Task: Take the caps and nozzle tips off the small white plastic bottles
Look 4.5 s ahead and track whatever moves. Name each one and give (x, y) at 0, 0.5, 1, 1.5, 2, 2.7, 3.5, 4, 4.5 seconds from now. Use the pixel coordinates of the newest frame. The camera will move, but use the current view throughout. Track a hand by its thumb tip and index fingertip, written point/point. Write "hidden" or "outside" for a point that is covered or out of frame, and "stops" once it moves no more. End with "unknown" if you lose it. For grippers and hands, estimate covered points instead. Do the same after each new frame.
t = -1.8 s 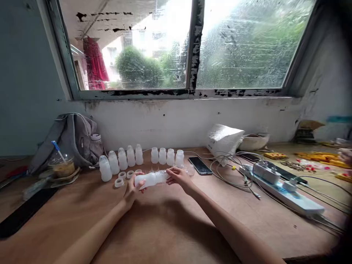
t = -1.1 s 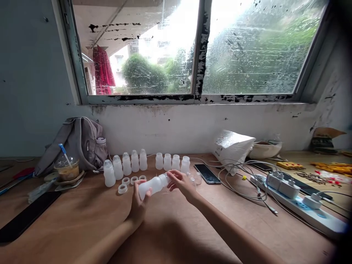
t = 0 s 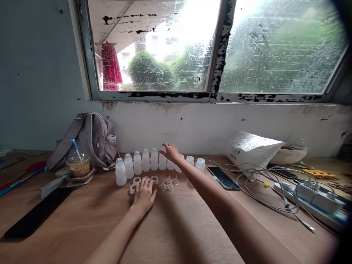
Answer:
white plastic baby bottle: (162, 161) (162, 161) (162, 161) (162, 161) (162, 161) (162, 161) (162, 161) (162, 161) (171, 161)
white screw collar ring: (155, 180) (155, 189) (169, 196) (173, 204) (175, 202) (177, 202) (178, 202) (169, 190) (163, 188)
clear silicone nozzle tip: (170, 187) (171, 187) (172, 194) (174, 203) (175, 202) (176, 202) (176, 202) (165, 189) (159, 187)
left hand: (155, 189)/(155, 180) (160, 193)/(158, 191) (173, 202)/(171, 190) (179, 209)/(178, 197) (176, 196)/(176, 196) (174, 210)/(179, 198) (178, 199)/(174, 190) (167, 188)/(167, 190) (160, 185)/(161, 190)
right hand: (160, 149)/(162, 146) (171, 187)/(173, 185) (176, 208)/(174, 205) (183, 194)/(179, 194) (180, 202)/(179, 200) (182, 201)/(184, 200) (182, 199)/(183, 197) (180, 196)/(178, 190) (173, 159)/(172, 152)

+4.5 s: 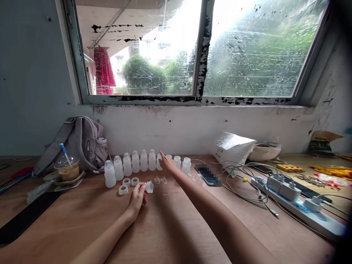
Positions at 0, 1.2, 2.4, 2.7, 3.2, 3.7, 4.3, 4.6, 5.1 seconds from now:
white plastic baby bottle: (159, 162) (174, 194) (169, 197) (167, 199) (168, 197) (170, 198) (172, 204) (173, 208) (168, 202)
white screw collar ring: (150, 187) (157, 189) (160, 197) (158, 198) (159, 196) (160, 195) (162, 192) (161, 196) (160, 196)
clear silicone nozzle tip: (145, 186) (152, 187) (156, 197) hidden hidden hidden (158, 188) (157, 192) (156, 192)
left hand: (146, 184)/(147, 189) (154, 188)/(154, 192) (157, 191)/(156, 198) (155, 190)/(154, 202) (156, 192)/(157, 191) (158, 196)/(159, 190) (161, 196)/(161, 187) (161, 198)/(161, 192) (160, 195)/(162, 194)
right hand: (161, 159)/(160, 153) (171, 197)/(176, 183) (171, 202)/(169, 192) (170, 205)/(166, 193) (169, 204)/(167, 189) (168, 208)/(167, 190) (169, 200)/(166, 199) (170, 201)/(166, 205) (165, 208)/(166, 193)

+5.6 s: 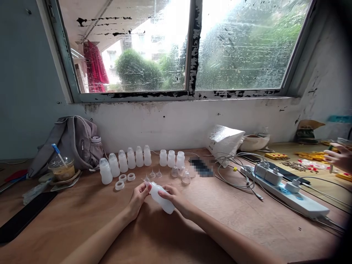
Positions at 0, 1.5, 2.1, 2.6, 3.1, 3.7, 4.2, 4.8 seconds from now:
white plastic baby bottle: (163, 199) (149, 190) (149, 191) (148, 196) (149, 197) (149, 196) (149, 195) (150, 192)
white screw collar ring: (153, 188) (160, 183) (162, 186) (160, 192) (160, 193) (160, 193) (159, 193) (160, 190)
clear silicone nozzle tip: (148, 183) (165, 181) (167, 184) (165, 191) (165, 193) (164, 193) (164, 193) (164, 190)
clear plastic dome cap: (186, 178) (173, 176) (169, 184) (165, 191) (165, 193) (164, 193) (164, 193) (164, 190)
left hand: (151, 185)/(156, 185) (152, 187)/(149, 184) (152, 188)/(150, 186) (144, 184)/(146, 191) (141, 187)/(147, 191) (143, 187)/(146, 192) (142, 187)/(146, 192) (142, 184)/(145, 188)
right hand: (160, 191)/(158, 192) (180, 172)/(176, 170) (173, 181)/(172, 181) (169, 187)/(170, 188) (168, 191)/(169, 189) (167, 191)/(164, 188) (167, 191)/(164, 188) (168, 188)/(164, 185)

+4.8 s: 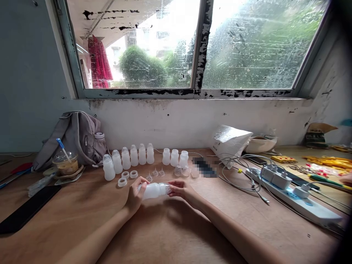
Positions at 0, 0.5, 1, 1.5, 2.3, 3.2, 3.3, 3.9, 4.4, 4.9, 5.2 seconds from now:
white plastic baby bottle: (153, 191) (158, 158) stops
white screw collar ring: (163, 189) (166, 152) hidden hidden (158, 148) stops
white screw collar ring: (122, 182) (122, 182) (122, 182) (122, 182) (120, 184) (150, 186) (151, 187) (152, 196) (155, 197) (157, 190) (159, 193)
clear silicone nozzle tip: (149, 178) (149, 178) (149, 178) (149, 178) (149, 178) (153, 197) (153, 198) (152, 195) (155, 196) (156, 190) (157, 192)
clear plastic dome cap: (168, 189) (169, 149) (159, 144) stops
left hand: (146, 183)/(148, 186) (149, 184)/(148, 176) (151, 191)/(151, 185) (148, 189)/(149, 184) (135, 183)/(135, 177) (154, 189)/(153, 179) (155, 191)/(154, 180) (159, 206)/(155, 193) (155, 191)/(154, 194) (154, 185)/(156, 189) (154, 193)/(159, 188)
right hand: (171, 187)/(167, 184) (169, 151)/(168, 146) (158, 146)/(158, 143) (158, 147)/(157, 144) (150, 179)/(152, 176) (155, 196)/(154, 194) (155, 199)/(154, 197) (160, 191)/(157, 189) (165, 197)/(156, 191) (161, 190)/(161, 188) (162, 190)/(161, 186)

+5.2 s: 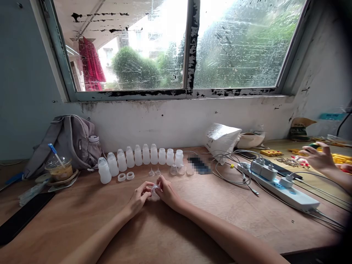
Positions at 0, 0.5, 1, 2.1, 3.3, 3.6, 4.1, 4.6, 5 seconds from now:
white plastic baby bottle: (162, 156) (162, 156) (162, 156) (165, 172) (158, 184) (157, 185) (157, 187) (159, 186) (161, 189)
white screw collar ring: (155, 192) (156, 192) (157, 191) (147, 180) (149, 184) (148, 185) stops
clear silicone nozzle tip: (153, 191) (154, 191) (154, 190) (143, 180) (145, 184) stops
left hand: (150, 192)/(155, 188) (150, 197)/(156, 188) (154, 189)/(153, 184) (144, 179)/(145, 180) (146, 180)/(146, 187) (145, 180)/(145, 190) (146, 181)/(145, 190) (148, 185)/(146, 175) (151, 185)/(152, 183)
right hand: (158, 189)/(157, 186) (160, 189)/(158, 186) (157, 188)/(157, 186) (165, 165)/(166, 166) (165, 189)/(157, 179) (165, 189)/(155, 181) (165, 192)/(156, 181) (164, 191)/(157, 179) (161, 196)/(156, 181)

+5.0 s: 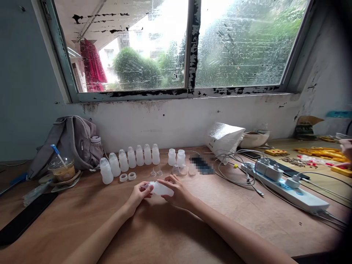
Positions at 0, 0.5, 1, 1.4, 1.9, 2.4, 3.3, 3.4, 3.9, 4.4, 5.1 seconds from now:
white plastic baby bottle: (163, 189) (168, 195) (163, 194) (146, 186) (147, 187) (145, 185) (147, 191) (148, 191) (151, 189) (166, 158) (163, 156)
white screw collar ring: (152, 187) (153, 189) (151, 182) (150, 173) (157, 181) (155, 182) (159, 187) (159, 188) (161, 184) (170, 151) (164, 149)
clear silicone nozzle tip: (147, 186) (147, 187) (145, 176) (152, 167) (162, 179) (160, 180) (163, 187) (164, 186) (166, 183) hidden hidden
clear plastic dome cap: (176, 169) (176, 169) (176, 169) (176, 169) (177, 173) (163, 180) (163, 186) (163, 186) (166, 183) (171, 147) (163, 145)
left hand: (153, 186)/(154, 184) (156, 195)/(157, 184) (158, 188)/(162, 188) (151, 184)/(150, 178) (149, 184)/(148, 181) (140, 176)/(145, 181) (139, 181)/(146, 185) (139, 182)/(147, 186) (144, 183)/(149, 186) (152, 193)/(149, 176) (135, 181)/(133, 173)
right hand: (163, 196)/(158, 181) (167, 188)/(159, 197) (162, 182)/(155, 190) (177, 172)/(176, 163) (175, 173)/(175, 168) (170, 179)/(167, 176) (168, 182)/(169, 186) (168, 182)/(169, 185) (168, 180)/(167, 182) (172, 148)/(169, 144) (163, 146)/(163, 143)

